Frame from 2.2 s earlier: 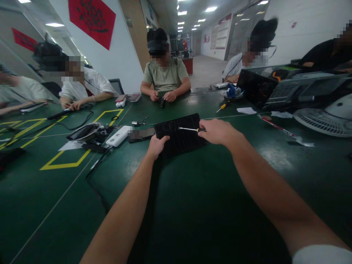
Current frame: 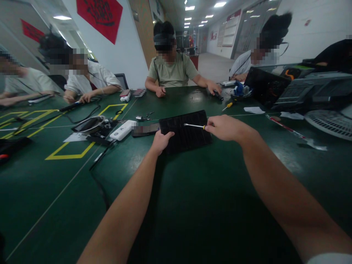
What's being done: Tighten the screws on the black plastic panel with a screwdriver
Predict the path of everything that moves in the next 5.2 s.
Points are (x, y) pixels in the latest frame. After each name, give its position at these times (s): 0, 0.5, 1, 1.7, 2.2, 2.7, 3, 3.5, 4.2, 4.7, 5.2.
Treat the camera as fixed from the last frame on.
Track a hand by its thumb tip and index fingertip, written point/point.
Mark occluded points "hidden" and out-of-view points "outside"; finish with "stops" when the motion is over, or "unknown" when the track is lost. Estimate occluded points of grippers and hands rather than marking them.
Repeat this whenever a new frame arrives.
black plastic panel: (185, 131) (185, 132) (184, 132) (184, 131) (184, 131) (184, 131) (186, 131) (186, 131) (185, 132) (198, 131) (224, 120)
black and yellow screwdriver: (203, 127) (205, 127) (206, 127) (205, 125) (205, 125) (204, 125) (204, 126) (206, 133) (263, 128) (270, 133) (270, 133)
small black plastic bracket: hidden hidden hidden hidden hidden hidden hidden hidden hidden (188, 148) (214, 128)
left hand: (174, 134)/(173, 132) (174, 133)/(172, 132) (175, 133)/(172, 132) (175, 133)/(172, 132) (175, 133)/(172, 131) (175, 133)/(172, 132) (175, 134)/(172, 133) (174, 134)/(173, 133) (174, 133)/(173, 131) (186, 135)/(185, 132) (195, 141)/(193, 138)
right hand: (205, 127)/(209, 131) (208, 132)/(208, 128) (208, 131)/(209, 129) (208, 130)/(209, 127) (205, 125)/(210, 129) (208, 129)/(209, 126) (207, 129)/(210, 127) (208, 132)/(215, 137) (264, 132)/(268, 130) (203, 154)/(206, 137) (232, 136)/(231, 129)

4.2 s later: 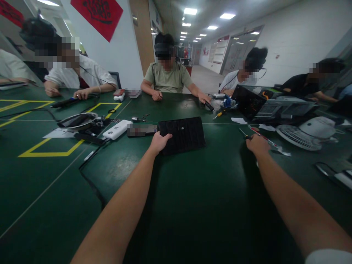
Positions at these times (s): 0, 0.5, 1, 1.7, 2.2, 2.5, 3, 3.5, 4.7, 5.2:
black plastic panel: (181, 136) (194, 135) (216, 127) (250, 126) (262, 137) (218, 137) (188, 157) (191, 164) stops
black and yellow screwdriver: (246, 136) (251, 140) (251, 140) (251, 140) (251, 140) (251, 140) (251, 140) (257, 131) (261, 132) (261, 132)
small black plastic bracket: hidden (182, 151) (207, 134) (223, 132) (224, 132) (224, 132) (224, 132) (224, 132) (221, 132) (219, 128)
left hand: (171, 136)/(170, 134) (183, 138)/(181, 135) (190, 144)/(188, 142) (190, 145)/(188, 147) (189, 145)/(187, 146) (179, 131)/(180, 134) (179, 140)/(176, 139) (179, 141)/(177, 141) (184, 145)/(181, 147) (181, 148)/(179, 150)
right hand: (246, 139)/(250, 139) (198, 156)/(200, 141) (222, 142)/(221, 135) (246, 135)/(250, 132) (260, 139)/(265, 138) (231, 143)/(229, 140) (224, 140)/(226, 138) (253, 135)/(256, 133) (216, 134)/(226, 129) (221, 128)/(220, 131)

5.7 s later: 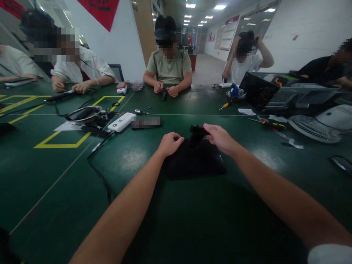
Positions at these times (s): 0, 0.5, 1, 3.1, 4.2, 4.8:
black plastic panel: (196, 158) (196, 158) (196, 158) (186, 135) stops
small black plastic bracket: (198, 132) (193, 140) (198, 144) hidden hidden hidden
left hand: (183, 138)/(182, 142) (183, 138)/(182, 142) (183, 128)/(181, 129) (168, 137)/(170, 132) (175, 136)/(173, 131) (176, 136)/(173, 131)
right hand: (202, 124)/(203, 133) (197, 134)/(197, 142) (217, 127)/(213, 131) (210, 132)/(213, 128) (189, 127)/(190, 121) (187, 127)/(191, 124)

